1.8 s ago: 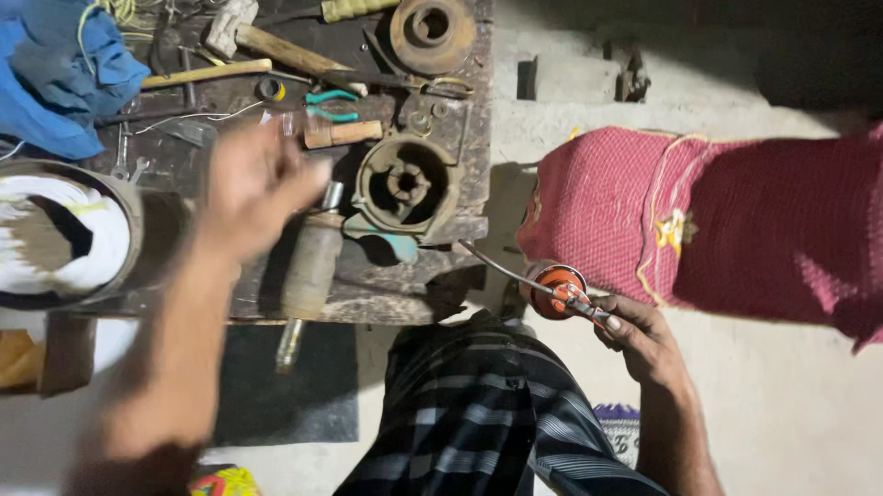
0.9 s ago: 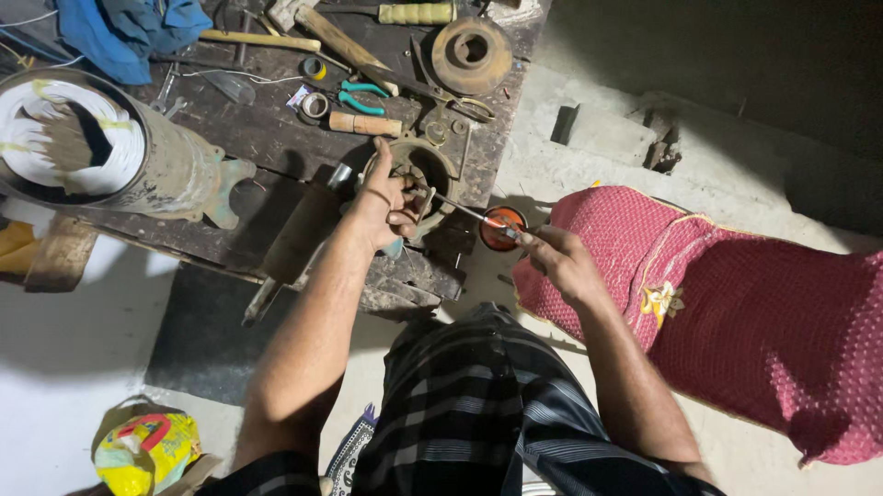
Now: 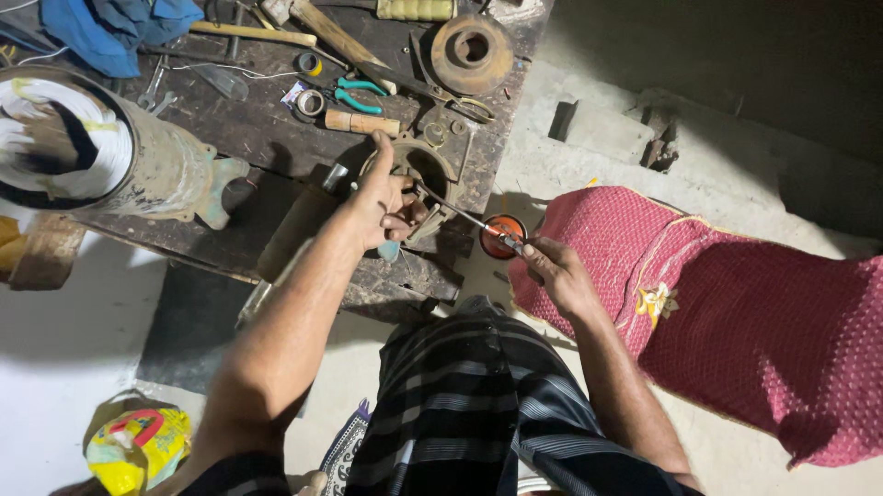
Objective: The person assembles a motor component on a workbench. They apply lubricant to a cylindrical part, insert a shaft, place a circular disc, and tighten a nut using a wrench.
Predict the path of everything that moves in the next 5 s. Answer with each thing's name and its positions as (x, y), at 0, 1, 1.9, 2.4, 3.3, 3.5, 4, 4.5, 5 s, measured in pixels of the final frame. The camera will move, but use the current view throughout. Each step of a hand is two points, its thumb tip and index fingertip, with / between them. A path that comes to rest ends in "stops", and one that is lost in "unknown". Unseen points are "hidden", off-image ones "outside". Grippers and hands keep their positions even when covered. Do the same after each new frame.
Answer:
orange oil can: (504, 237) (504, 242) (518, 257) (521, 251) (521, 251) (529, 253) (479, 279) (384, 269) (367, 265)
left hand: (376, 137)/(427, 194) (386, 141)/(429, 193) (419, 156)/(429, 178) (433, 165)/(414, 205) (401, 203)/(404, 186) (388, 213)/(391, 179) (185, 226)/(222, 184) outside (8, 291)/(16, 275)
right hand: (525, 250)/(517, 255) (526, 256)/(519, 258) (544, 273)/(537, 279) (547, 266)/(541, 280) (552, 264)/(545, 279) (562, 268)/(548, 272) (534, 318)/(515, 295) (411, 308)/(411, 287) (380, 298)/(387, 278)

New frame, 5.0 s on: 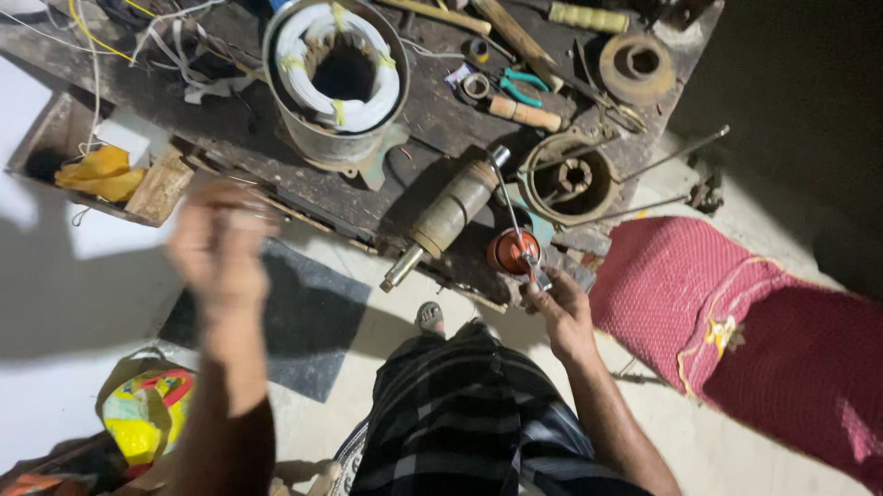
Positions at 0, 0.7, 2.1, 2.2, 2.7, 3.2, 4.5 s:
orange oil can: (515, 254) (564, 287) (573, 299) (575, 299) (573, 293) (539, 266) (504, 127)
left hand: (256, 212)/(257, 199) (501, 161)/(501, 157) (473, 109)/(467, 103) (472, 112)/(466, 105) (481, 118)/(455, 108) (519, 148)/(519, 103) outside
right hand: (529, 286)/(529, 269) (597, 324)/(586, 314) (594, 345)/(588, 323) (598, 346)/(592, 323) (600, 342)/(590, 320) (573, 311)/(562, 306) (509, 181)/(519, 165)

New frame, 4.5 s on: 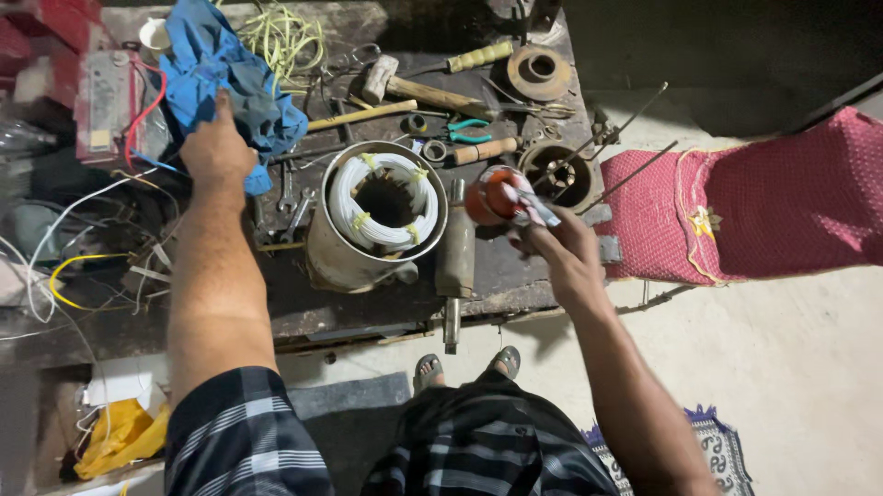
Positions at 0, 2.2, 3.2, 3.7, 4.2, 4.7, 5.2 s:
orange oil can: (497, 196) (376, 175) stops
blue cloth rag: (228, 90) (847, 223) outside outside (748, 326) (775, 338) (744, 348)
left hand: (254, 154)/(223, 103) outside (744, 275)/(808, 283) (757, 355)/(788, 321) (723, 376)/(777, 367) (717, 397)/(807, 404) (779, 364)/(778, 330)
right hand: (536, 229)/(530, 214) outside outside outside (794, 330)/(798, 312) (809, 345)/(840, 321) (730, 391)/(795, 378)

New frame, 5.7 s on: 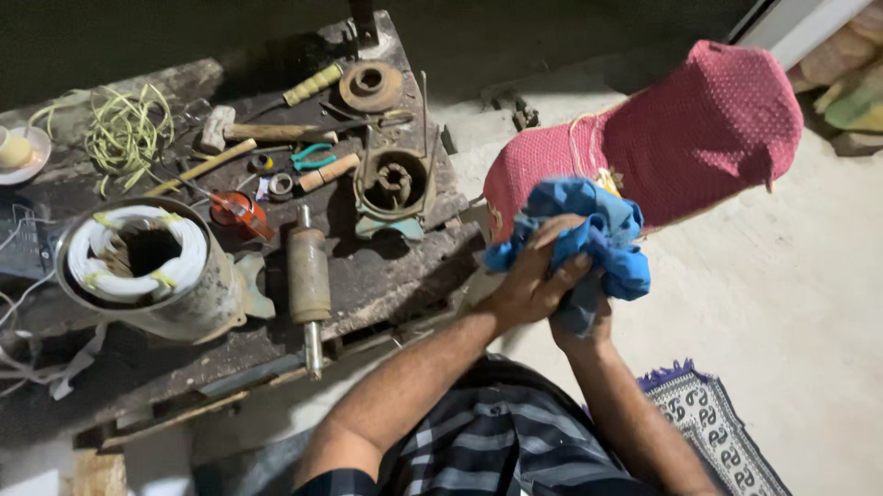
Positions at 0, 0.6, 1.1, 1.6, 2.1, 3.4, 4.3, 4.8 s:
blue cloth rag: (579, 245) (548, 37) (289, 62) (308, 124) stops
cylindrical rotor with steel shaft: (309, 276) (309, 276) (309, 276) (309, 276) (310, 268) (297, 241) (306, 215) (310, 161)
round motor end housing with long bolts: (393, 185) (393, 185) (393, 185) (393, 185) (393, 185) (381, 191) (388, 203) (381, 193)
left hand: (587, 264)/(587, 226) (371, 243)/(362, 224) (362, 284)/(292, 276) (323, 283)/(249, 269) (332, 279)/(285, 258) (332, 218)/(278, 196) (343, 203)/(272, 160) (347, 149)/(295, 118)
right hand: (600, 264)/(567, 244) (539, 85)/(565, 27) (296, 41)/(297, 36) (397, 92)/(396, 90) (458, 214)/(456, 214) (406, 175)/(405, 154) (410, 181)/(402, 164) (394, 181)/(401, 140)

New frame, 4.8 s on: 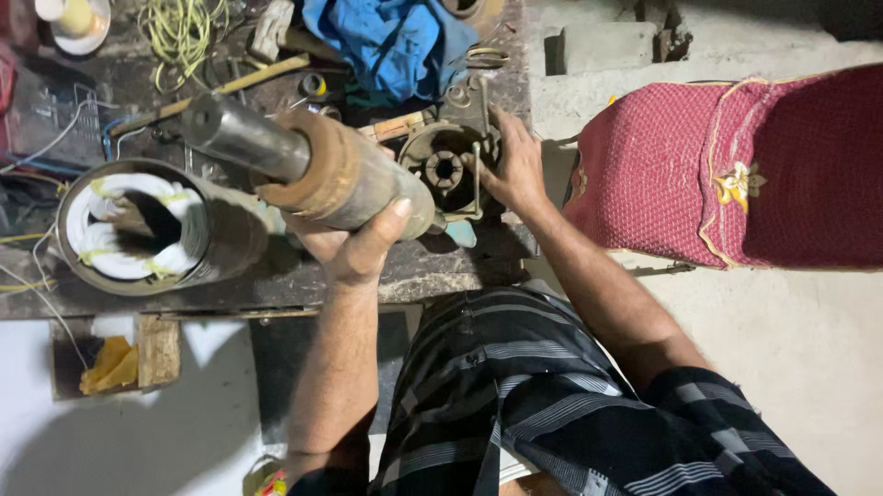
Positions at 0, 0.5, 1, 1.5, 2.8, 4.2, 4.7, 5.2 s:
cylindrical rotor with steel shaft: (352, 182) (389, 166) (446, 144) (433, 128) (436, 151) (429, 150) (416, 183) (398, 219)
round motor end housing with long bolts: (444, 171) (454, 169) (466, 183) (459, 181) (448, 201) (445, 176) stops
left hand: (396, 211)/(335, 157) (447, 183)/(330, 136) (493, 150)/(417, 109) (480, 132)/(406, 91) (456, 202)/(410, 138) (392, 218)/(404, 208) (425, 193)/(408, 171) (422, 207)/(396, 148)
right hand: (466, 159)/(492, 105) (470, 219)/(498, 122) (475, 213)/(499, 119) (478, 221)/(498, 130) (425, 183)/(415, 95) (426, 173)/(430, 81) (427, 205)/(425, 126) (447, 252)/(439, 194)

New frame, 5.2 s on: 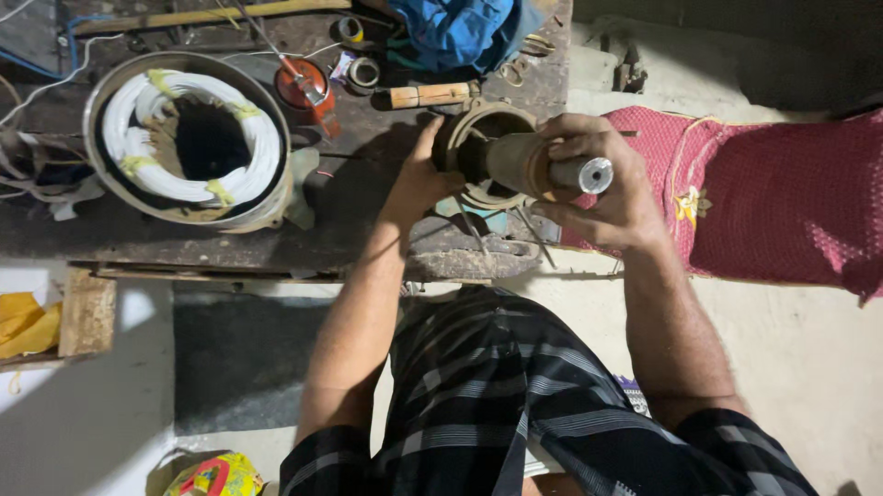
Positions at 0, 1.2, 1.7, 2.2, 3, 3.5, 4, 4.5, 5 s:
cylindrical rotor with steel shaft: (524, 165) (580, 185) (594, 200) (603, 215) (532, 224) (527, 230) (510, 259) (477, 227) (451, 229)
round motor end housing with long bolts: (486, 156) (483, 161) (504, 157) (519, 156) (456, 154) (456, 158) (468, 172) (468, 130) (482, 142)
left hand: (463, 181)/(443, 119) (472, 193)/(434, 141) (493, 185)/(467, 129) (519, 184)/(488, 127) (463, 194)/(427, 129) (462, 199)/(434, 130) (466, 206)/(459, 135) (446, 164)/(471, 95) (444, 168)/(496, 110)
right hand: (537, 211)/(557, 149) (628, 232)/(645, 168) (633, 250)/(637, 188) (633, 269)/(654, 200) (568, 245)/(568, 231) (563, 260)/(557, 231) (515, 296)/(536, 261) (465, 280)/(507, 247) (432, 307)/(458, 255)

